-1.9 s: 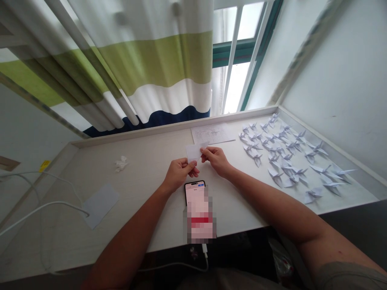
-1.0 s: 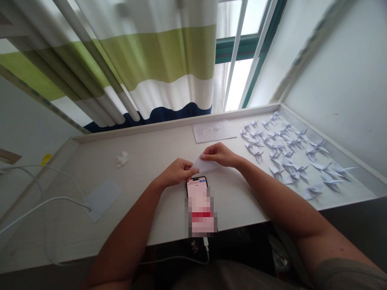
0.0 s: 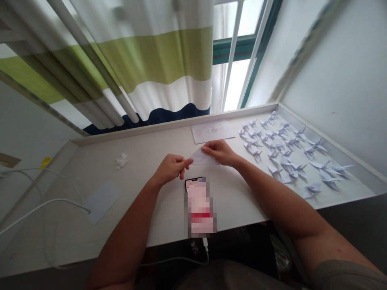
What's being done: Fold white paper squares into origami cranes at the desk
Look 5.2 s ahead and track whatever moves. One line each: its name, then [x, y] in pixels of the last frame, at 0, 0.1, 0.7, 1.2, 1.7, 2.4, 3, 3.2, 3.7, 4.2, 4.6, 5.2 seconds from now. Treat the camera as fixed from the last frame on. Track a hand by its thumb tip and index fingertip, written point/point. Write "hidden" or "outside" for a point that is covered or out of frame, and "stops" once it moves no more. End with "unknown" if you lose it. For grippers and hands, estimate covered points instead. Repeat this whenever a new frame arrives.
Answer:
white origami paper square: [201, 159] [201, 157] [196, 155] [201, 168] [202, 160] [192, 145] [192, 150] [193, 150] [192, 151] [192, 155] [192, 155] [189, 156]
left hand: [196, 159]/[188, 171] [194, 155]/[185, 169] [195, 156]/[193, 167] [201, 165]/[197, 172] [199, 156]/[200, 167] [193, 153]/[186, 152] [199, 160]/[187, 145] [201, 160]/[189, 144] [188, 153]/[185, 146] [191, 154]/[187, 152] [191, 155]/[186, 152] [190, 155]/[183, 153]
right hand: [201, 148]/[203, 154] [202, 145]/[203, 152] [200, 145]/[202, 149] [196, 159]/[198, 160] [201, 145]/[207, 149] [199, 150]/[200, 154] [197, 151]/[199, 152] [196, 152]/[203, 150] [200, 145]/[206, 148] [199, 149]/[205, 150] [198, 151]/[202, 151] [197, 156]/[194, 154]

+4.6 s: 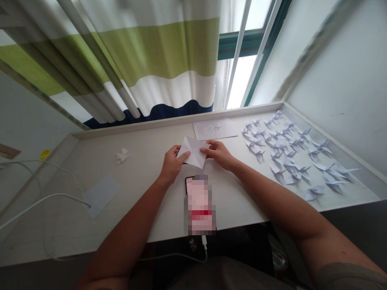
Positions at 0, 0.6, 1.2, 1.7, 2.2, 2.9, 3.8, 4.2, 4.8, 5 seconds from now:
white origami paper square: [193, 152] [190, 153] [193, 156] [195, 157] [197, 161] [196, 158] [200, 154] [204, 154] [199, 144] [200, 144]
left hand: [192, 152]/[187, 149] [191, 152]/[184, 150] [187, 156]/[190, 147] [196, 155]/[195, 156] [196, 157]/[196, 157] [193, 154]/[193, 155] [195, 153]/[194, 156] [196, 153]/[198, 159] [193, 148]/[191, 154] [194, 149]/[192, 156]
right hand: [199, 149]/[204, 149] [198, 153]/[195, 151] [198, 151]/[199, 149] [195, 155]/[197, 156] [196, 157]/[196, 158] [201, 147]/[203, 154] [205, 140]/[201, 146] [210, 133]/[205, 143] [206, 141]/[202, 148] [206, 143]/[200, 149]

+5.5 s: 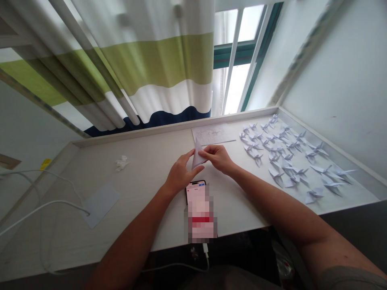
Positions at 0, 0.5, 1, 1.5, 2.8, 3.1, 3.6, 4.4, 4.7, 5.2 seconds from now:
white origami paper square: [198, 155] [195, 152] [194, 158] [194, 158] [197, 159] [203, 166] [204, 166] [204, 167] [201, 163] [200, 165]
left hand: [202, 166]/[196, 150] [192, 153]/[192, 151] [192, 156]/[191, 155] [191, 157]/[191, 158] [200, 163]/[196, 163] [202, 167]/[197, 174] [202, 167]/[197, 174] [204, 172]/[199, 177] [200, 166]/[198, 171] [199, 163]/[197, 163]

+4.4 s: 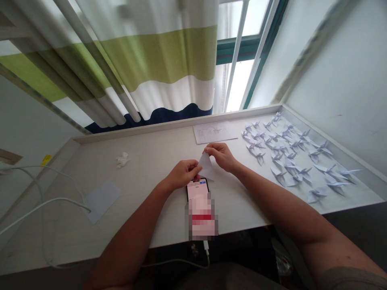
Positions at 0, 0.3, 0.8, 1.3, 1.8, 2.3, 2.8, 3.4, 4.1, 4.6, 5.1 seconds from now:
white origami paper square: [206, 165] [203, 161] [201, 163] [200, 161] [198, 161] [195, 159] [189, 155] [187, 156] [193, 155] [191, 155] [190, 158]
left hand: [205, 169]/[200, 175] [201, 163]/[199, 169] [200, 160]/[198, 161] [200, 158]/[196, 162] [199, 153]/[196, 160] [193, 149]/[190, 158] [186, 146]/[183, 156] [184, 146]/[181, 155] [189, 150]/[184, 154] [186, 149]/[183, 154] [188, 150]/[187, 154]
right hand: [204, 148]/[206, 156] [201, 148]/[205, 158] [198, 152]/[203, 161] [197, 153]/[207, 163] [197, 153]/[203, 164] [195, 155]/[199, 168] [194, 157]/[199, 171] [192, 162]/[203, 172] [207, 139]/[210, 152] [201, 161]/[196, 151] [198, 165]/[195, 158]

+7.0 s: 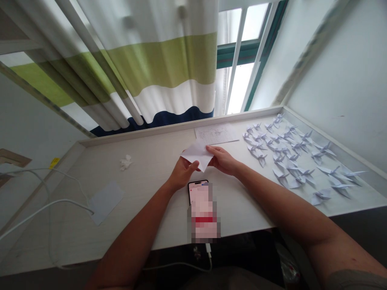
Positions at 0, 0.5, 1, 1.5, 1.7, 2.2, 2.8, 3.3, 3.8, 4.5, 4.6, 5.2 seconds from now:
left hand: [200, 161]/[196, 151] [195, 155]/[193, 157] [191, 152]/[189, 156] [191, 159]/[193, 148] [195, 157]/[193, 150] [195, 156]/[191, 150] [199, 161]/[191, 148] [196, 158]/[192, 152] [198, 160]/[193, 149] [197, 158]/[194, 151] stops
right hand: [205, 145]/[201, 154] [201, 154]/[202, 155] [203, 147]/[204, 151] [206, 149]/[204, 146] [204, 153]/[202, 149] [203, 153]/[202, 149] [204, 150]/[205, 145] [205, 149]/[205, 143] [204, 151]/[203, 140] [200, 157]/[197, 149] stops

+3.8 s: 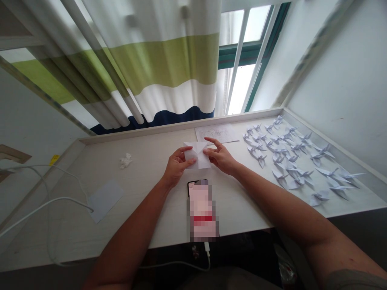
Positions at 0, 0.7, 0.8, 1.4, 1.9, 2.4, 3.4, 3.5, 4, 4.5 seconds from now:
white origami paper square: [198, 155] [196, 155] [196, 156] [198, 157] [197, 154] [197, 154] [197, 158] [197, 158] [197, 162] [197, 163]
right hand: [204, 150]/[203, 140] [200, 156]/[197, 148] [200, 156]/[197, 149] [200, 154]/[199, 149] [199, 154]/[199, 151] [200, 154]/[199, 150] [197, 156]/[197, 154] [197, 156]/[197, 155] [196, 157]/[197, 156] [197, 158]/[197, 159]

